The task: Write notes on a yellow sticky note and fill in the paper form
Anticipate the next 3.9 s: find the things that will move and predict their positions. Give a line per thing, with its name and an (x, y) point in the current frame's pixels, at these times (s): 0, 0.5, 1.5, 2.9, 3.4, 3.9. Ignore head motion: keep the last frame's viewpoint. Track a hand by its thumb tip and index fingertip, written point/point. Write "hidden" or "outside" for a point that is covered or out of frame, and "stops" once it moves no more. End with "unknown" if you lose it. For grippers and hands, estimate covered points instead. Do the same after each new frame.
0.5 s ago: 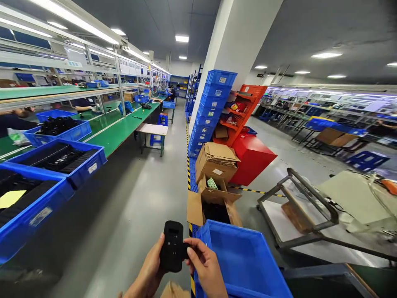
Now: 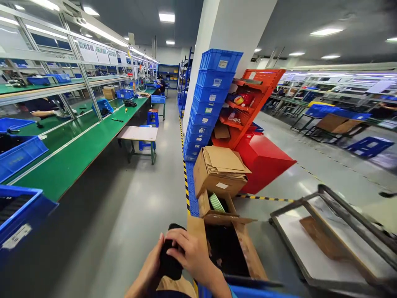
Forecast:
black plastic device housing: (172, 252) (168, 155) (173, 117) hidden hidden (103, 81)
right hand: (169, 245)/(165, 242) (169, 155)/(167, 154) (175, 116)/(173, 117) unknown

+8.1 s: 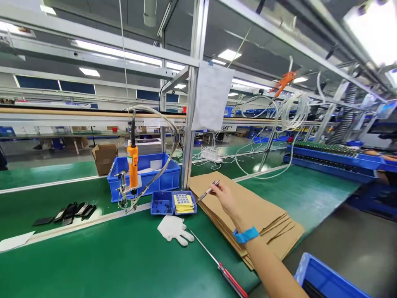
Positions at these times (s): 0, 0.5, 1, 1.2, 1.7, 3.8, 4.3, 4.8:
pen: (208, 191) (212, 129) (220, 85) (214, 83) hidden (191, 201) hidden hidden
white paper form: (212, 98) (212, 98) (212, 98) (209, 100) (209, 98) (89, 250) (89, 250) (92, 269)
right hand: (207, 181)/(208, 186) (214, 111)/(211, 114) (215, 73)/(214, 66) (208, 71)/(211, 57) (211, 65)/(209, 57) (189, 204)/(191, 203) (186, 202)/(184, 193) (189, 202)/(185, 200)

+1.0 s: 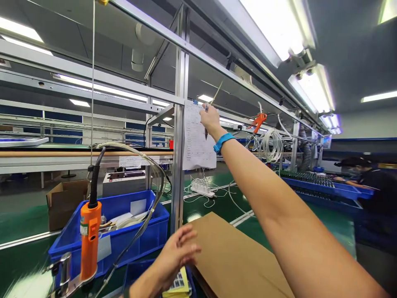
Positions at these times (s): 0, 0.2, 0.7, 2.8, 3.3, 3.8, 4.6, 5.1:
pen: (206, 123) (200, 121) hidden (185, 279) hidden hidden hidden outside
yellow sticky note: hidden hidden hidden hidden (173, 292) (173, 297) outside outside
left hand: (198, 242)/(192, 227) (203, 190)/(197, 184) (195, 164)/(197, 166) unknown
right hand: (200, 112)/(199, 106) (194, 110)/(195, 98) (195, 105)/(193, 98) (182, 287)/(185, 283) (178, 284)/(173, 261) (182, 286)/(176, 279) outside outside

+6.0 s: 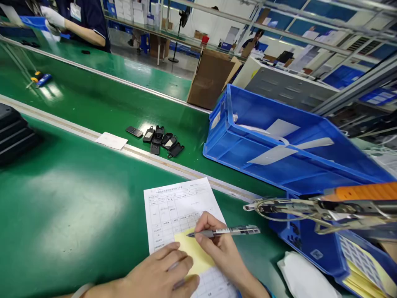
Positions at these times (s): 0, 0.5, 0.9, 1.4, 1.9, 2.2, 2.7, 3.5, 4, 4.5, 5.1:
pen: (223, 232) (235, 234) (210, 255) (212, 262) (242, 231) (223, 232) (229, 237) (237, 232) (240, 244) (220, 233) (218, 234)
yellow sticky note: (195, 251) (195, 244) (194, 246) (191, 230) (194, 233) (191, 237) (190, 241) (190, 243) (192, 238) (190, 240) (191, 235)
left hand: (191, 284)/(197, 277) (191, 291)/(198, 276) outside/(200, 276) (185, 284)/(192, 283) (192, 297)/(191, 263) (191, 292)/(192, 266) (189, 287)/(194, 274) (184, 278)/(186, 273) (181, 282)/(190, 261) (185, 286)/(193, 262) (187, 284)/(193, 262)
right hand: (193, 233)/(199, 237) (200, 222)/(199, 225) (203, 246)/(194, 233) (207, 235)/(205, 259) (204, 224)/(195, 231) (193, 228)/(191, 236) (194, 232)/(194, 238) (203, 214)/(199, 220) (204, 216)/(197, 216) (193, 233)/(196, 233) (190, 231)/(200, 243)

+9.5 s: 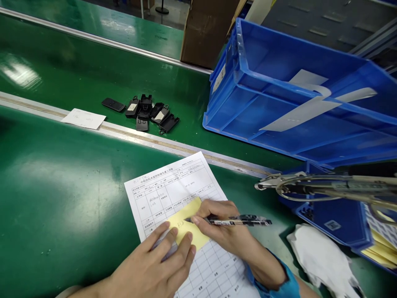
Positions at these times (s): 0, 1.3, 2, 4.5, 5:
pen: (228, 220) (232, 223) (235, 214) hidden hidden
yellow sticky note: (189, 225) (189, 225) (189, 226) hidden (190, 193)
right hand: (192, 217)/(205, 229) (194, 217)/(209, 230) (199, 209)/(213, 224) unknown

